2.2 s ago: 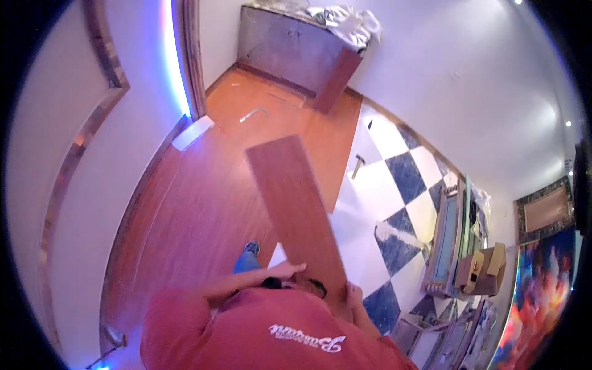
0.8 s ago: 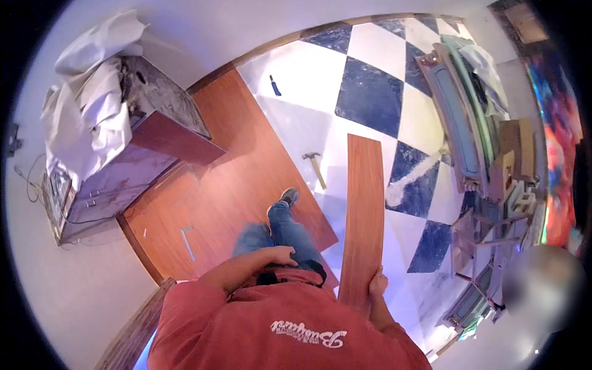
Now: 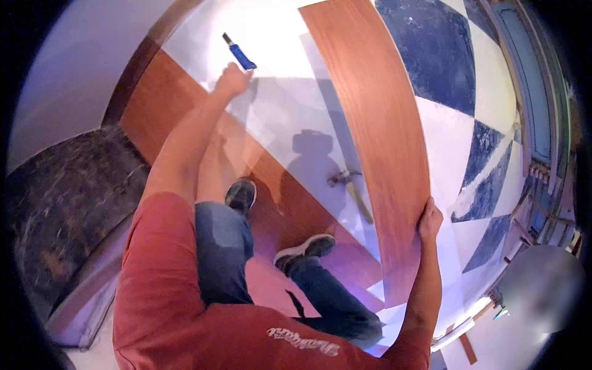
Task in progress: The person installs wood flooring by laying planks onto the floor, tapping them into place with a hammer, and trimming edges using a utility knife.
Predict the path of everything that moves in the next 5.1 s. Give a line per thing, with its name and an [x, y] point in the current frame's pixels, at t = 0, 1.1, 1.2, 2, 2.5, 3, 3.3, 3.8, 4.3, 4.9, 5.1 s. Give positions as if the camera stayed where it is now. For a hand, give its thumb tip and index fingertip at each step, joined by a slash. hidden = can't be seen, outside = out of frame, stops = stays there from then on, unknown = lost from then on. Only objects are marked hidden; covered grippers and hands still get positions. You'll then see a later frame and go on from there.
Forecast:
long wood-grain floor plank: [386, 143] [383, 121] [382, 113] [273, 92] [247, 92] [248, 89] [251, 91] [252, 91] [257, 98] [263, 112] [271, 121]
claw hammer with wooden handle: [355, 194] hidden hidden [220, 138] [206, 147] [183, 144] stops
left hand: [253, 75]/[235, 70] [339, 175]/[339, 175] [343, 181]/[343, 180] [201, 155]/[193, 148] [216, 121]/[207, 110] [185, 129]/[176, 120] [210, 111]/[199, 99] [214, 111]/[206, 100] [228, 93]/[221, 84] [267, 78]/[266, 79] [266, 78]/[267, 77]
right hand: [432, 200]/[426, 212] [414, 229]/[405, 242] [408, 232]/[401, 247] [329, 121]/[336, 135] [291, 98]/[303, 113] [290, 97]/[302, 112] [290, 98]/[302, 110] [288, 99]/[299, 111] [288, 101]/[300, 114] [331, 143]/[339, 150] [345, 154]/[351, 163]

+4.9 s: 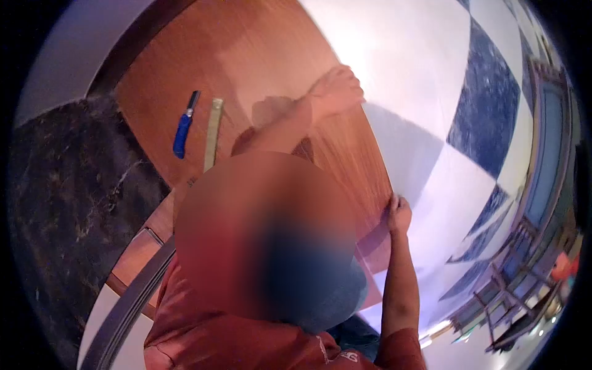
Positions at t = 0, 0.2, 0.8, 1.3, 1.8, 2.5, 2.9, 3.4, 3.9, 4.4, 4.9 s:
long wood-grain floor plank: [331, 134] [335, 149] [330, 164] [328, 169] [308, 128] [316, 114] [317, 109] [313, 103] [312, 101] [307, 92] [311, 111]
left hand: [358, 100]/[352, 98] [358, 101]/[357, 98] [362, 93]/[358, 87] [355, 90]/[358, 84] [331, 63]/[325, 62] [338, 63]/[333, 59] [233, 26]/[222, 12] [228, 28]/[221, 12] [227, 30]/[220, 14] [233, 29]/[219, 11] [231, 26]/[224, 10]
right hand: [394, 192]/[395, 198] [400, 204]/[400, 212] [398, 208]/[401, 209] [395, 208]/[397, 206] [382, 193]/[388, 191] [377, 197]/[392, 188] [371, 200]/[392, 188] [342, 172]/[351, 150] [334, 157]/[341, 136] [328, 120]/[332, 100] [329, 117]/[330, 98]

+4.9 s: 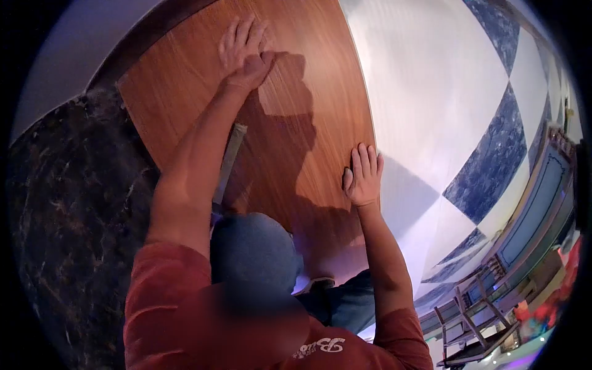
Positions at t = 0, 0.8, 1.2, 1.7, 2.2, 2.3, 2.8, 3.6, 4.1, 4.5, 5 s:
long wood-grain floor plank: [326, 134] [330, 124] [341, 195] stops
left hand: [270, 44]/[266, 20] [231, 57]/[218, 35] [232, 59]/[219, 37] [233, 62]/[217, 36] [232, 62]/[217, 37] [232, 62]/[216, 36] [236, 60]/[222, 37] [291, 218]/[276, 196] outside/[302, 353] outside outside
right hand: [349, 168]/[355, 149] [349, 166]/[353, 146] [395, 70]/[407, 55] [392, 70]/[405, 55] [392, 71]/[405, 56] [392, 70]/[405, 55] [396, 76]/[407, 60] [406, 344]/[410, 339] outside outside unknown

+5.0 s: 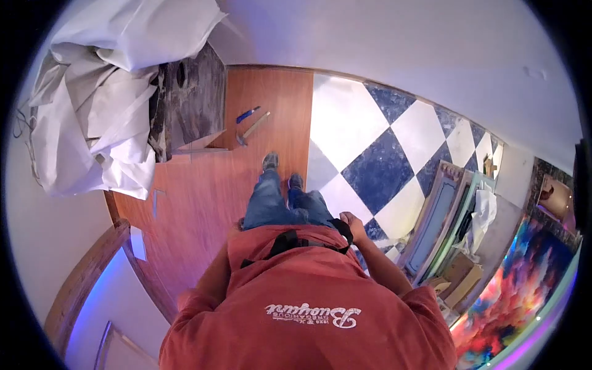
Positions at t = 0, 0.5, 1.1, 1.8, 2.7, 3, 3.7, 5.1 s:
shorter wood-grain floor plank: [202, 152] [202, 152] [202, 152] [192, 154] [190, 158] [207, 183] [328, 160] [320, 118]
left hand: [247, 221]/[248, 217] [242, 210]/[241, 203] [228, 204]/[224, 197] [162, 156]/[158, 151] [162, 177]/[160, 171] [186, 200]/[185, 195] [342, 155]/[330, 149] [317, 89]/[310, 90]
right hand: [342, 216]/[341, 217] [348, 220]/[346, 221] [335, 217]/[334, 218] [287, 270]/[288, 262] [277, 256]/[278, 254] [292, 254]/[291, 256] [339, 204]/[352, 196] [330, 131]/[331, 135]

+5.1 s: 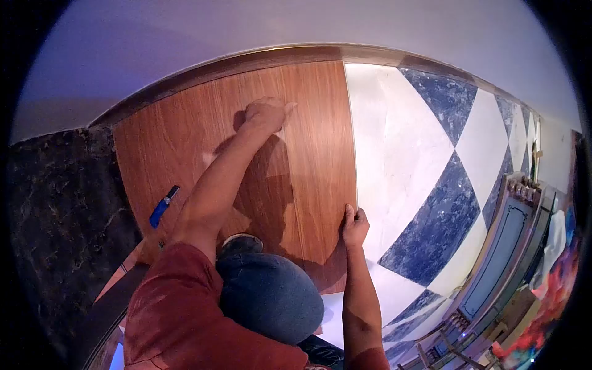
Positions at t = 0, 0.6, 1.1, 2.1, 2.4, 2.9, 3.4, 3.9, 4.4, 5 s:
shorter wood-grain floor plank: [321, 166] [327, 164] [326, 165] [318, 198] [322, 201] [320, 199] [322, 196] [320, 205] [314, 194] [317, 177]
left hand: [293, 105]/[278, 110] [303, 106]/[289, 107] [298, 106]/[285, 108] [363, 156]/[367, 145] [363, 158]/[367, 147] [365, 149]/[361, 139] [367, 148]/[363, 138] [363, 142]/[359, 132] [355, 143]/[353, 136] [358, 143]/[357, 136]
right hand: [350, 205]/[352, 211] [353, 203]/[357, 208] [353, 204]/[358, 207] [349, 243]/[363, 242] [350, 241]/[361, 243] [351, 242]/[360, 242] [353, 245]/[365, 245] [354, 262]/[358, 266] [353, 264]/[361, 264] [349, 256]/[361, 252]

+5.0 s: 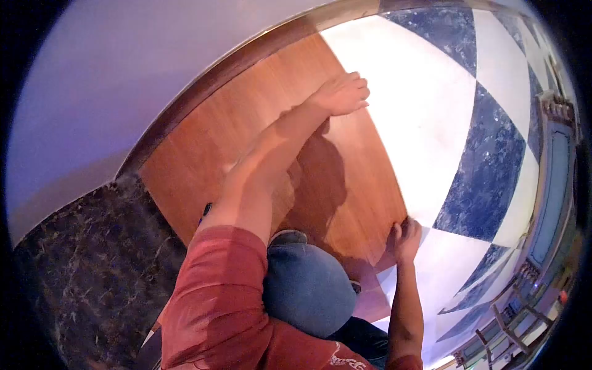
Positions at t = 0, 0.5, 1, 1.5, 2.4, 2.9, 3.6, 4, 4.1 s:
blue utility knife: [205, 213] [205, 213] [205, 213] [205, 213] [206, 211] [302, 179] [278, 72] [315, 53] [318, 59]
left hand: [364, 103]/[361, 97] [292, 118]/[294, 104] [287, 116]/[290, 104] [283, 116]/[290, 103] [216, 216]/[199, 206] [298, 188]/[299, 172] [289, 126]/[290, 107] stops
right hand: [398, 227]/[410, 220] [386, 264]/[389, 251] [380, 250]/[384, 235] [381, 247]/[383, 234] [367, 234]/[373, 222] [306, 198]/[308, 181] [296, 83]/[295, 66] [326, 69]/[326, 52] [330, 74]/[334, 57]

